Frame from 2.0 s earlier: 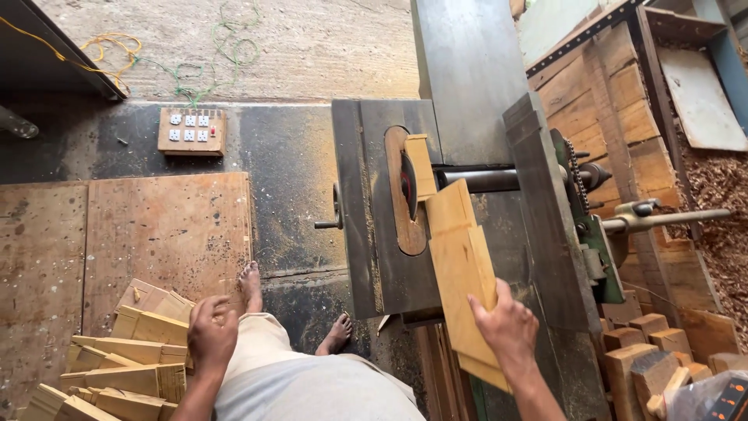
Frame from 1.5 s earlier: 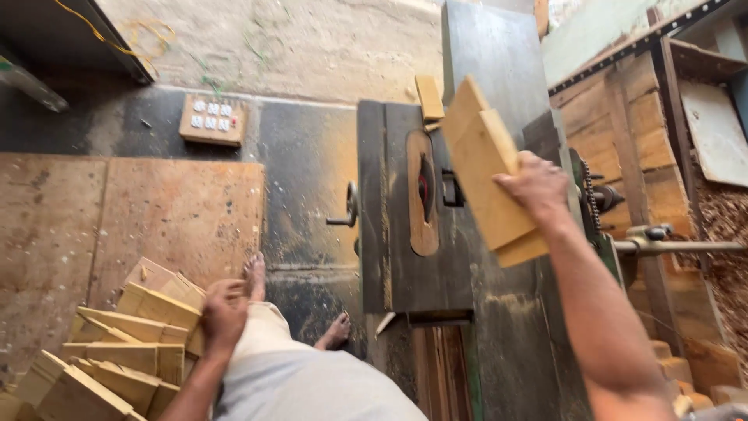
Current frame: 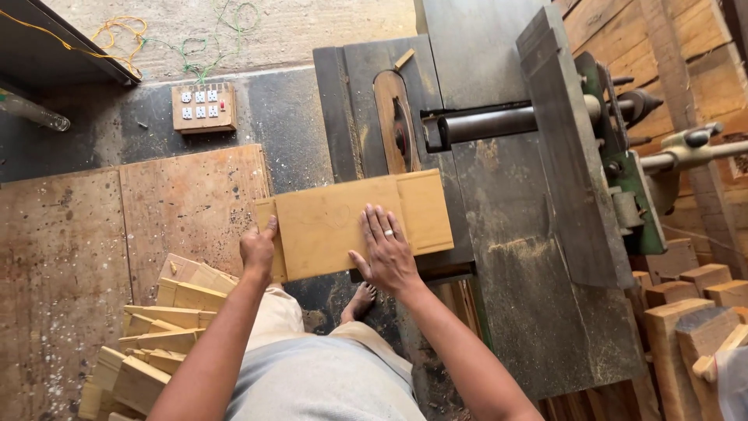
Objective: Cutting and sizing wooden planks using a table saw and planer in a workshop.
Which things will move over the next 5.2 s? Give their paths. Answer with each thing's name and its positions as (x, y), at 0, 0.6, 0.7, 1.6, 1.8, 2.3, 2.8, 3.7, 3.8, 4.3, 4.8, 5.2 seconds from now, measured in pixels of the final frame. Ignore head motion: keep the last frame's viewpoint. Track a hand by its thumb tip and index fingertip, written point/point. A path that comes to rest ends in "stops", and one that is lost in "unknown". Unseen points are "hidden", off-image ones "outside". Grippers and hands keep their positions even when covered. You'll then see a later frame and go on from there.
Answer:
yellow wooden plank with tenon ends: (353, 225) (352, 215) (352, 214) (353, 212) (354, 210) (354, 210) (351, 205) (348, 198) (347, 197) (347, 192) (347, 186) (346, 183)
left hand: (272, 219)/(275, 226) (269, 209)/(274, 216) (269, 207)/(273, 216) (272, 205)/(275, 209) (274, 204)/(276, 207) (274, 202)/(276, 206) (273, 198)/(275, 201) (270, 189)/(272, 194) (270, 188)/(273, 193) (270, 183)/(272, 189) (269, 180)/(270, 186) (270, 175)/(271, 182)
right hand: (352, 251)/(368, 212) (343, 242)/(364, 197) (343, 242)/(364, 196) (354, 226)/(367, 190) (350, 222)/(366, 187) (349, 222)/(367, 186) (347, 216)/(364, 180) (343, 208)/(360, 172) (343, 207)/(360, 171) (343, 201)/(359, 166) (342, 195)/(358, 159) (341, 191)/(357, 155)

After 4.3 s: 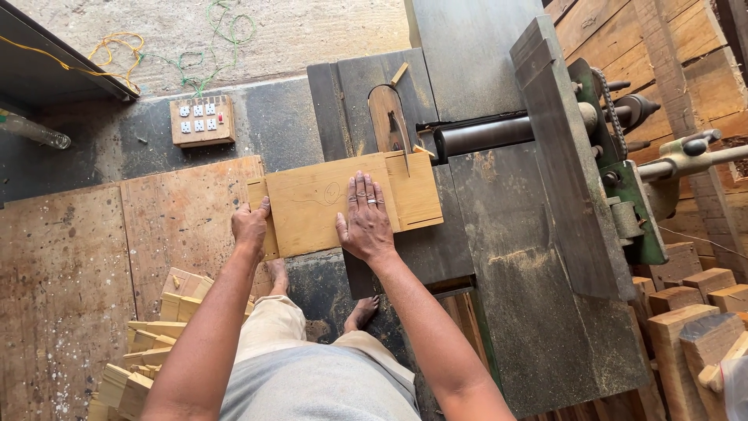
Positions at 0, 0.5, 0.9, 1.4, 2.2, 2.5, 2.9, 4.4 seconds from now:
yellow wooden plank with tenon ends: (345, 205) (345, 199) (344, 196) (339, 191) (335, 182) (334, 177) (325, 168) (483, 300)
left hand: (267, 198)/(269, 203) (265, 195)/(267, 200) (266, 189)/(268, 196) (268, 188)/(268, 196) (266, 179)/(268, 188) (265, 175)/(265, 184) (264, 164)/(266, 172) (264, 307)/(267, 312)
right hand: (341, 215)/(357, 178) (340, 209)/(355, 172) (339, 205)/(355, 168) (338, 201)/(352, 164) (336, 192)/(348, 154) (335, 187)/(347, 149) (333, 176)/(346, 139) (493, 320)/(516, 309)

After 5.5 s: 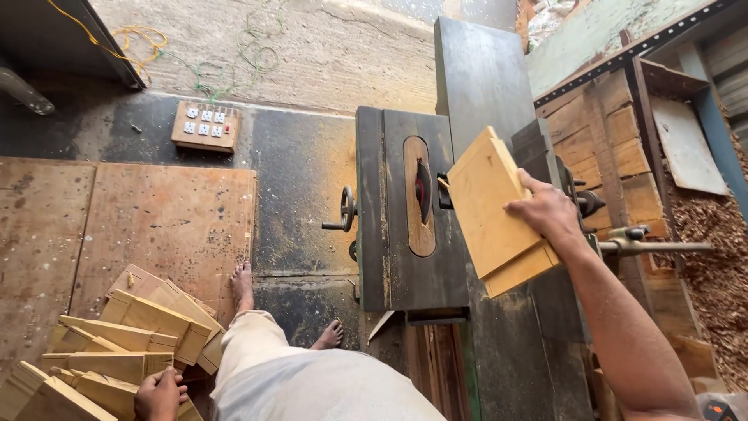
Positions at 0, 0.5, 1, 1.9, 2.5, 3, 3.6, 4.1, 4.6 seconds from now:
yellow wooden plank with tenon ends: (500, 213) (507, 242) (491, 220) (493, 234) (491, 230) (496, 240) (491, 358) outside outside
left hand: (171, 364)/(174, 372) (168, 371)/(171, 378) (180, 373)/(183, 379) (186, 377)/(188, 384) (189, 379)/(191, 385) (188, 384)/(190, 392) (211, 378)/(214, 382) (284, 398)/(297, 380) outside/(279, 407)
right hand: (508, 208)/(524, 170) (529, 221)/(528, 184) (514, 212)/(526, 175) (521, 217)/(524, 186) (523, 216)/(525, 177) (529, 218)/(528, 181) (537, 331)/(551, 289) (394, 390)/(406, 349) (318, 399)/(319, 395)

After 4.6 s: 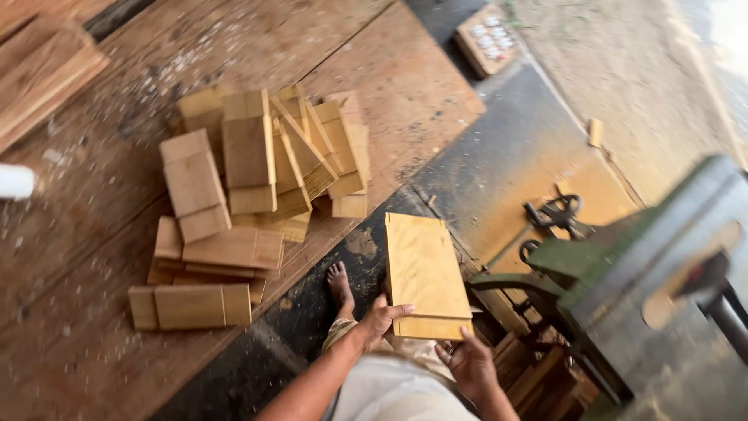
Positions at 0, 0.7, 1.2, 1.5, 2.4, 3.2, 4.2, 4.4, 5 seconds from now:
yellow wooden plank with tenon ends: (427, 276) (408, 177) (368, 109) (368, 109) (397, 206) (438, 289) (531, 297) (527, 292) (524, 285)
left hand: (410, 306)/(407, 293) (356, 356)/(349, 355) (244, 210)/(245, 216) (228, 224)/(233, 230) (362, 328)/(362, 328) (339, 335)/(366, 305) (532, 258)/(530, 220) (528, 250)/(533, 221) (535, 243)/(540, 219)
right hand: (460, 323)/(450, 319) (434, 204)/(431, 205) (401, 303)/(398, 305) (404, 260)/(400, 266) (406, 257)/(404, 260) (472, 381)/(498, 368) (549, 334)/(559, 311) (555, 327)/(563, 308) (558, 321)/(567, 303)

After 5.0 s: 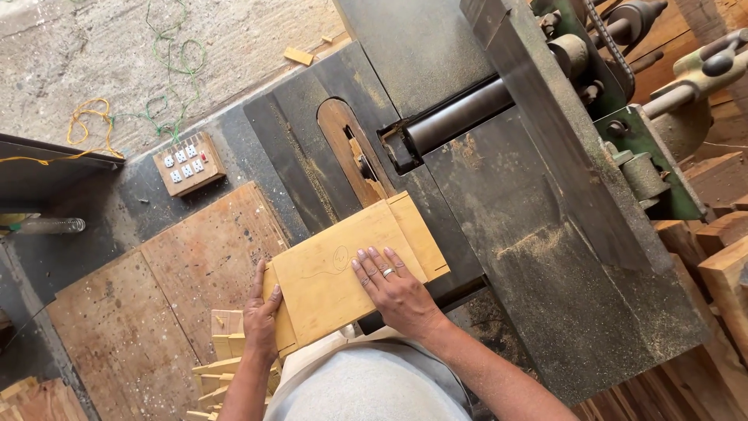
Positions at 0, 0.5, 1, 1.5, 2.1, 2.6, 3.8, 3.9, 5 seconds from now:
yellow wooden plank with tenon ends: (353, 270) (355, 267) (355, 265) (351, 262) (349, 260) (354, 279) (364, 316) (366, 319) (354, 293)
left hand: (278, 288)/(263, 261) (277, 281)/(263, 256) (275, 275)/(264, 252) (274, 272)/(267, 252) (273, 271)/(266, 252) (279, 293)/(273, 278) (280, 375)/(286, 359) (283, 379)/(290, 358) (333, 259)/(328, 257)
right hand: (373, 285)/(357, 262) (377, 277)/(356, 254) (377, 271)/(356, 245) (380, 274)/(354, 239) (379, 277)/(352, 238) (389, 291)/(359, 263) (377, 350)/(363, 331) (387, 339)/(372, 317) (378, 312)/(355, 286)

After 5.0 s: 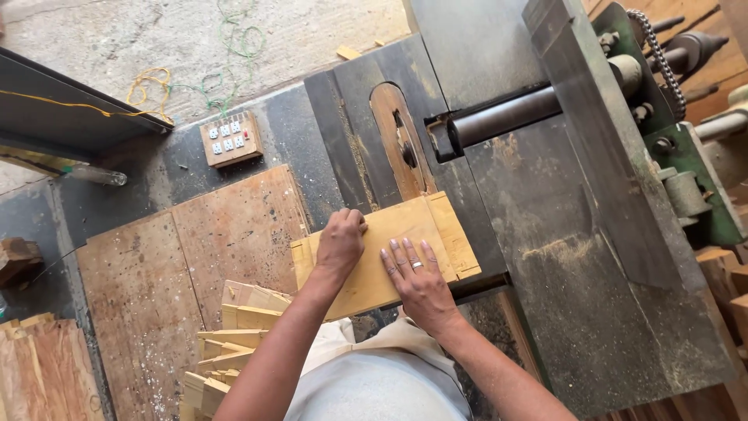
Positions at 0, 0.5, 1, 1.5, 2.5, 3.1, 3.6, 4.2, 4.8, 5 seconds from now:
yellow wooden plank with tenon ends: (383, 255) (384, 255) (379, 254) (379, 250) (381, 234) (381, 228) (380, 223) (378, 219) (376, 219) (387, 249)
left hand: (365, 224)/(360, 222) (224, 231)/(225, 223) (336, 335)/(332, 262) (340, 301)/(341, 258) (325, 290)/(343, 241) (326, 283)/(341, 233) (322, 277)/(339, 224) (310, 272)/(338, 217) (309, 269)/(337, 215) (312, 294)/(332, 257)
right hand: (403, 278)/(384, 249) (408, 272)/(384, 246) (405, 274)/(381, 248) (404, 270)/(379, 243) (399, 256)/(382, 229) (400, 250)/(383, 221) (397, 248)/(380, 213) (395, 256)/(377, 207) (395, 248)/(378, 205) (408, 282)/(390, 249)

